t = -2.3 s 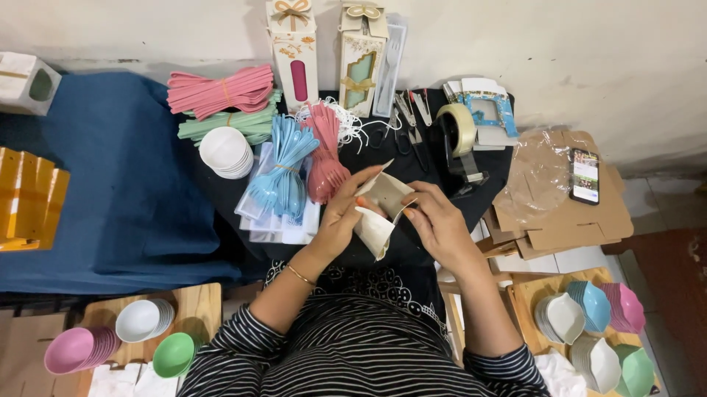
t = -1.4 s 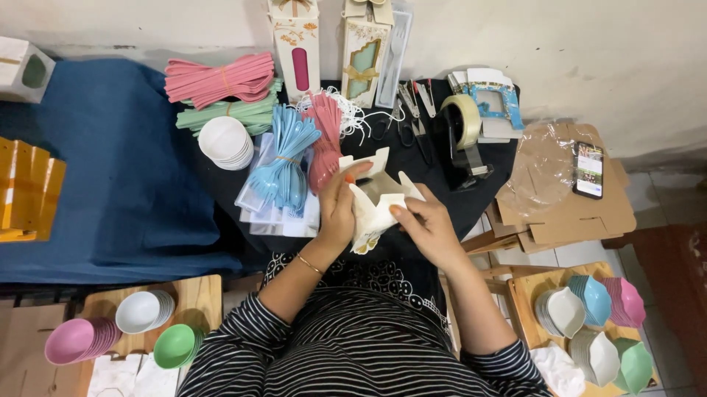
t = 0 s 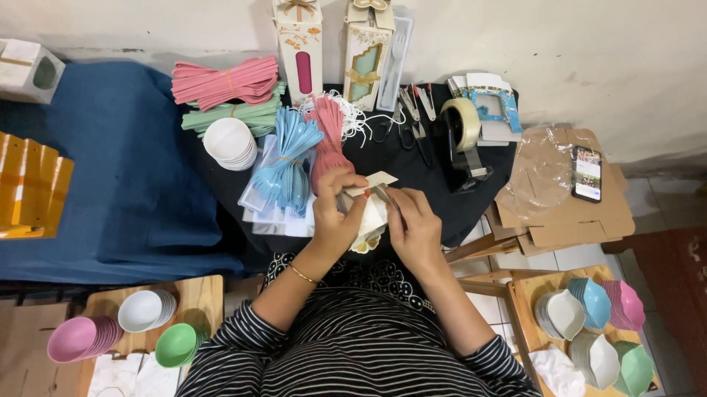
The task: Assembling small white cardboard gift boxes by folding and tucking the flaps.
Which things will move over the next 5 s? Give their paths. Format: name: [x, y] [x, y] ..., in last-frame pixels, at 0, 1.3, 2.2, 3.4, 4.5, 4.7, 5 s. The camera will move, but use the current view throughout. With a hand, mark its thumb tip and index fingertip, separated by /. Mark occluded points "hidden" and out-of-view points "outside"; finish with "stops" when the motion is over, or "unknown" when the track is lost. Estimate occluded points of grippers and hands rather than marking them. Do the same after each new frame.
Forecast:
small white cardboard gift box: [370, 210] [371, 215] [370, 221] [392, 222] stops
left hand: [362, 190]/[348, 176] [361, 199]/[370, 200] [363, 196]/[372, 188] [381, 207]/[379, 179] [369, 191]/[369, 188] stops
right hand: [392, 203]/[386, 189] [395, 216]/[389, 207] [396, 210]/[391, 198] [399, 200]/[392, 200] [397, 194]/[389, 194] [392, 196]/[387, 198] [397, 200]/[391, 191]

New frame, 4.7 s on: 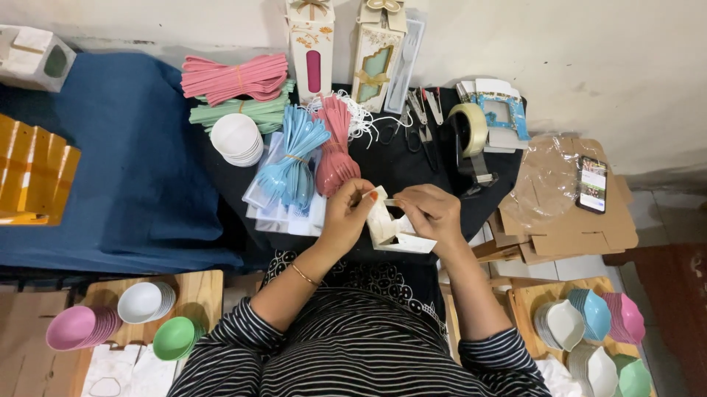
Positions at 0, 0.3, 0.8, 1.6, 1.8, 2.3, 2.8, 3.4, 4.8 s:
small white cardboard gift box: [394, 223] [393, 223] [392, 221] [396, 219] [395, 218] [392, 219] [394, 218] [395, 214] [385, 209]
left hand: [375, 193]/[375, 189] [376, 195]/[376, 188] [360, 195]/[359, 196] [387, 221]/[397, 215] [401, 234]/[402, 221] [401, 231]/[398, 204] [409, 239]/[396, 197] [404, 251]/[403, 190] [401, 236]/[395, 174]
right hand: [399, 198]/[394, 200] [403, 202]/[398, 193] [418, 229]/[418, 220] [422, 205]/[418, 211] [422, 202]/[419, 213] [414, 204]/[415, 214] [410, 202]/[409, 206] [438, 214]/[401, 207] [385, 209]/[390, 184]

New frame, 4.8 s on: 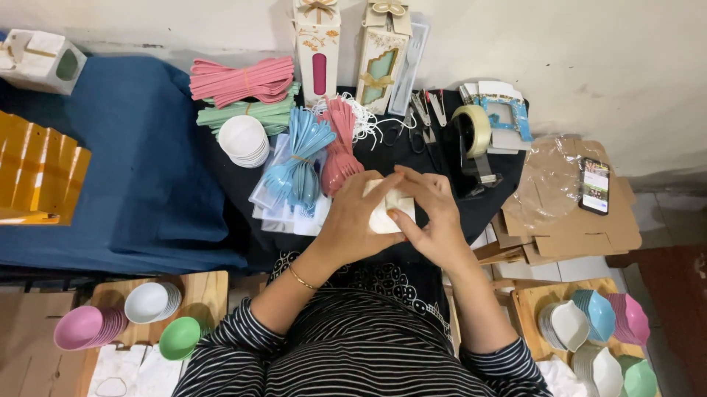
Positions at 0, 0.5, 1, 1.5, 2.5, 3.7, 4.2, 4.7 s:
small white cardboard gift box: [390, 208] [407, 203] [414, 218] [403, 209] [401, 202] [403, 195] stops
left hand: [405, 236]/[399, 174] [388, 206]/[378, 147] [401, 219]/[399, 180] [369, 196]/[368, 170] [390, 228]/[380, 161] [389, 231]/[385, 165] [390, 231]/[386, 167] [390, 229]/[400, 179]
right hand: [389, 209]/[395, 184] [416, 230]/[425, 175] [442, 226]/[424, 179] [406, 244]/[426, 172] [406, 239]/[425, 173] [402, 167]/[401, 139] [415, 192]/[408, 186] [399, 212]/[406, 175]

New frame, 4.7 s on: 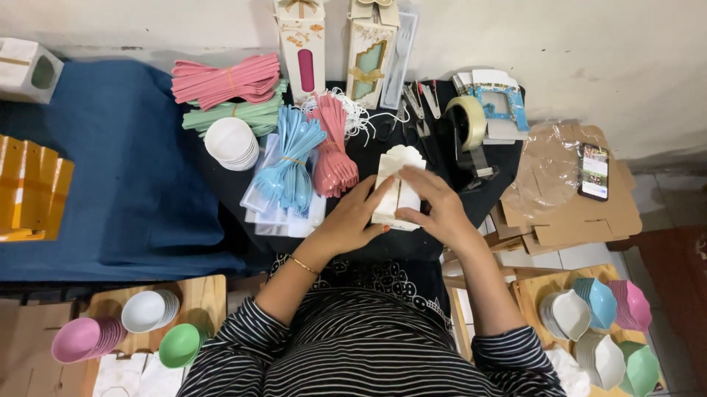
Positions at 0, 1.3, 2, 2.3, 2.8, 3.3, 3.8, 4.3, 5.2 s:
small white cardboard gift box: [399, 194] [355, 201] [355, 201] [355, 201] [355, 201] [355, 201] [392, 190] [400, 191] [404, 189]
small round green bowl: [179, 345] [179, 345] [187, 333] [176, 337] [175, 336] [285, 300] [451, 188] [414, 175] [403, 193]
left hand: [386, 229]/[394, 177] [348, 242]/[357, 205] [191, 348]/[185, 347] [180, 347]/[165, 358] [162, 351]/[163, 352] [282, 342]/[291, 329] [359, 197]/[399, 183] [381, 193]/[380, 187] [379, 191]/[388, 182]
right hand: [394, 210]/[400, 173] [434, 183]/[439, 162] [437, 216]/[435, 206] [433, 222]/[430, 211] [432, 226]/[428, 215] [373, 275]/[366, 256] [464, 171]/[466, 155] [432, 163]/[422, 154] [421, 191]/[420, 190]

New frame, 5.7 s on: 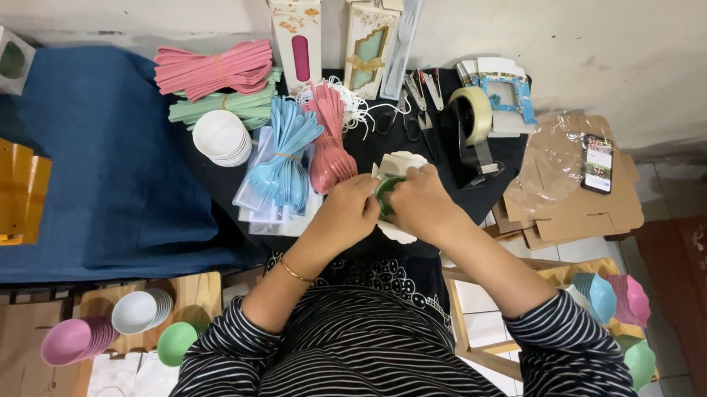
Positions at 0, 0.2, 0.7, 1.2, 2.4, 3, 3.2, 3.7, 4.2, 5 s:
small white cardboard gift box: [397, 200] [394, 196] [403, 198] [405, 198] [402, 197] [401, 200] [407, 204] [402, 208] [401, 213] [407, 215]
left hand: [371, 197]/[382, 190] [374, 198]/[382, 183] [385, 207]/[387, 175] [389, 212]/[399, 198] [381, 210]/[383, 175] [382, 197]/[388, 183] [400, 202]/[397, 186] [401, 204]/[401, 199] stops
right hand: [390, 217]/[395, 201] [414, 185]/[408, 174] [407, 237]/[418, 205] [418, 229]/[417, 203] [413, 217]/[420, 204] [415, 213]/[439, 178] [427, 195]/[434, 186] [419, 180]/[409, 169] [425, 194]/[412, 192] [427, 200]/[420, 197]

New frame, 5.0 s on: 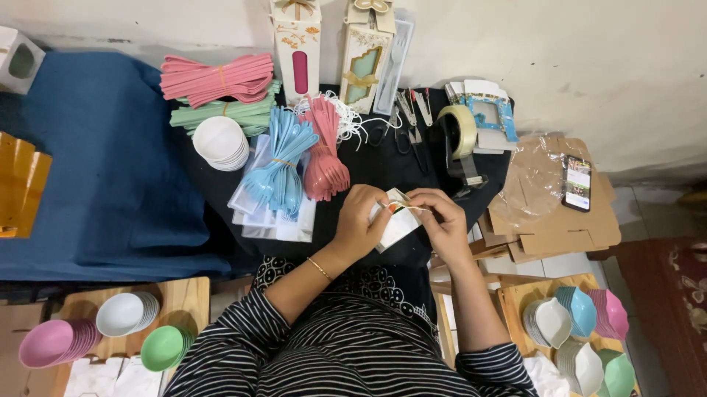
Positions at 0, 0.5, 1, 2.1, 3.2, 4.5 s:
right hand: [415, 205]/[408, 202] [415, 210]/[408, 207] [418, 203]/[407, 198] [407, 214]/[403, 206] [398, 224]/[397, 218] [404, 222]/[404, 223]

